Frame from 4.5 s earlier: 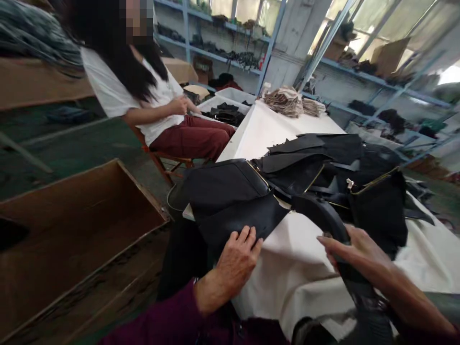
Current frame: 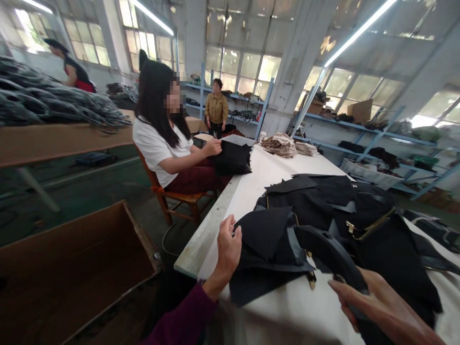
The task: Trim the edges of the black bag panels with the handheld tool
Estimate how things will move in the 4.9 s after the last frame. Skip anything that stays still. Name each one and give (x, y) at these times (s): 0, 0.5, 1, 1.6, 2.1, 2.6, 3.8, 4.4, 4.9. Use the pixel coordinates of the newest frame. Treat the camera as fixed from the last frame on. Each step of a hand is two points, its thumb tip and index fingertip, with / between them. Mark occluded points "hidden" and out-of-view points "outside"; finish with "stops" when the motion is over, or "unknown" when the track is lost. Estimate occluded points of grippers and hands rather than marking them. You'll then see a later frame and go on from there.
black curved handheld tool with hose: (331, 254) (317, 271) (313, 262) (315, 269) (323, 255) (338, 251) (329, 296) (335, 257) (326, 250)
black bag panel with gold zipper: (267, 251) (261, 246) (261, 246) (261, 245) (263, 250) (267, 247) (259, 242) (265, 251) (265, 280)
left hand: (239, 228)/(236, 216) (257, 255)/(257, 253) (249, 262)/(247, 262) (276, 249)/(273, 259) (270, 256)/(267, 267) (266, 236)/(262, 241) (278, 277)/(283, 273) (282, 215)/(283, 210) (268, 223)/(270, 225)
right hand: (328, 281)/(346, 306) (312, 299)/(331, 318) (310, 293)/(333, 320) (315, 312)/(335, 332) (314, 280)/(332, 305) (329, 272)/(346, 293) (324, 317)/(339, 333) (329, 275)/(340, 288) (321, 277)/(333, 292)

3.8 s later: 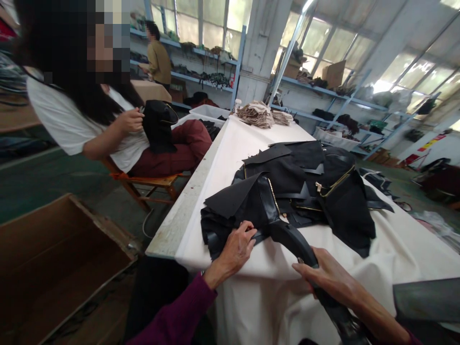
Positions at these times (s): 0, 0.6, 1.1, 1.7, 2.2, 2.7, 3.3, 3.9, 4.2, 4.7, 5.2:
black curved handheld tool with hose: (298, 246) (305, 214) (297, 210) (301, 223) (335, 268) (360, 289) (311, 249) (303, 221) (284, 230) (287, 230) (329, 228)
black bag panel with gold zipper: (237, 213) (243, 220) (243, 245) (253, 293) (225, 255) (208, 231) (207, 229) (216, 245) (218, 253) (221, 254) (218, 241)
left hand: (255, 240)/(260, 236) (258, 183)/(258, 178) (242, 193)/(245, 195) (241, 228)/(245, 221) unknown
right hand: (294, 263)/(305, 272) (299, 230)/(308, 239) (291, 234)/(302, 244) (290, 255)/(305, 265) (314, 309)/(334, 327) (353, 331)/outside (307, 279)/(320, 291) (294, 250)/(309, 261) (279, 254)/(291, 259) (283, 254)/(295, 260) (320, 251)/(333, 265)

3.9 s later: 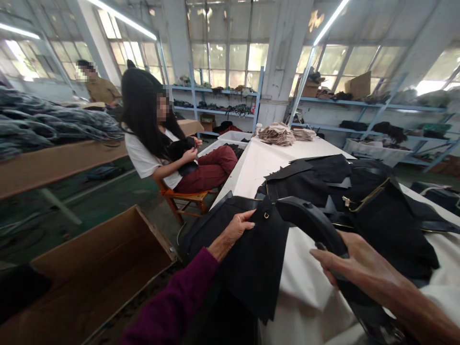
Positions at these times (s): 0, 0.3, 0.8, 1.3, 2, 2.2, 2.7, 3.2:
black curved handheld tool with hose: (315, 224) (299, 234) (302, 234) (345, 234) (304, 236) (315, 223) (358, 268) (372, 289)
black bag panel with gold zipper: (241, 247) (243, 254) (246, 256) (242, 247) (245, 252) (245, 250) (239, 245) (230, 241)
left hand: (258, 229)/(264, 212) (261, 232)/(269, 215) (263, 235)/(272, 219) (266, 233)/(275, 231) (264, 235)/(275, 220) (268, 238)/(280, 229) (305, 281)/(291, 256) (268, 246)/(279, 232)
right hand: (307, 249)/(324, 262) (295, 254)/(308, 261) (299, 255)/(312, 262) (337, 256)/(353, 272) (299, 248)/(307, 253) (306, 236)/(316, 244) (350, 290)/(368, 311) (370, 328)/outside

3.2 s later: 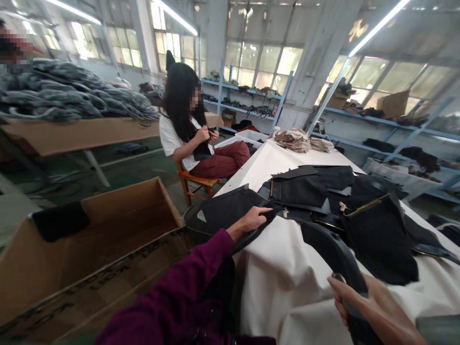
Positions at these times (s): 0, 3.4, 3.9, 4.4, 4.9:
black curved handheld tool with hose: (334, 254) hidden hidden hidden (269, 211)
black bag panel with gold zipper: (234, 213) (250, 220) (251, 207) (250, 233) (251, 239)
left hand: (263, 222)/(275, 215) (284, 194)/(295, 195) (270, 169)/(266, 169) (249, 186)/(244, 189) (240, 194)/(233, 197)

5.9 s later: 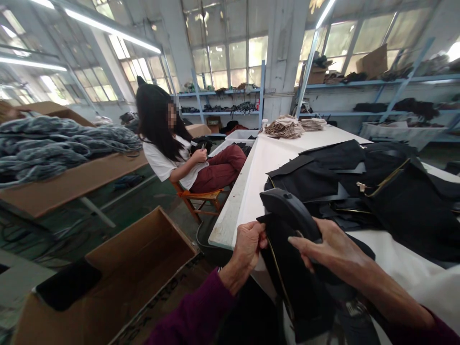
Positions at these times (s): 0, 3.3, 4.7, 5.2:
black curved handheld tool with hose: (295, 213) (328, 244) hidden (335, 241)
black bag panel with gold zipper: (298, 278) (255, 167) stops
black bag panel with gold zipper: (302, 179) (300, 194) (299, 205) (297, 205)
left hand: (265, 222)/(260, 232) (284, 208)/(281, 205) (295, 244)/(304, 242) (289, 243)/(302, 245)
right hand: (292, 241)/(305, 247) (329, 265)/(340, 276) unknown

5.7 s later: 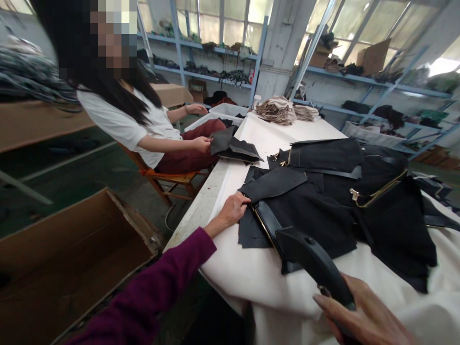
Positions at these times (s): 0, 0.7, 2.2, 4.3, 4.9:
black curved handheld tool with hose: (313, 261) (281, 208) (341, 281) outside (304, 300)
black bag panel with gold zipper: (291, 213) (284, 198) (299, 223) (253, 222) (248, 218)
left hand: (244, 205)/(252, 202) (237, 204)/(251, 203) (275, 204)/(272, 221) (256, 275)/(266, 264) (256, 277)/(265, 264)
right hand: (314, 291)/(329, 310) (276, 225)/(289, 240) (348, 343)/outside outside (308, 341)/outside

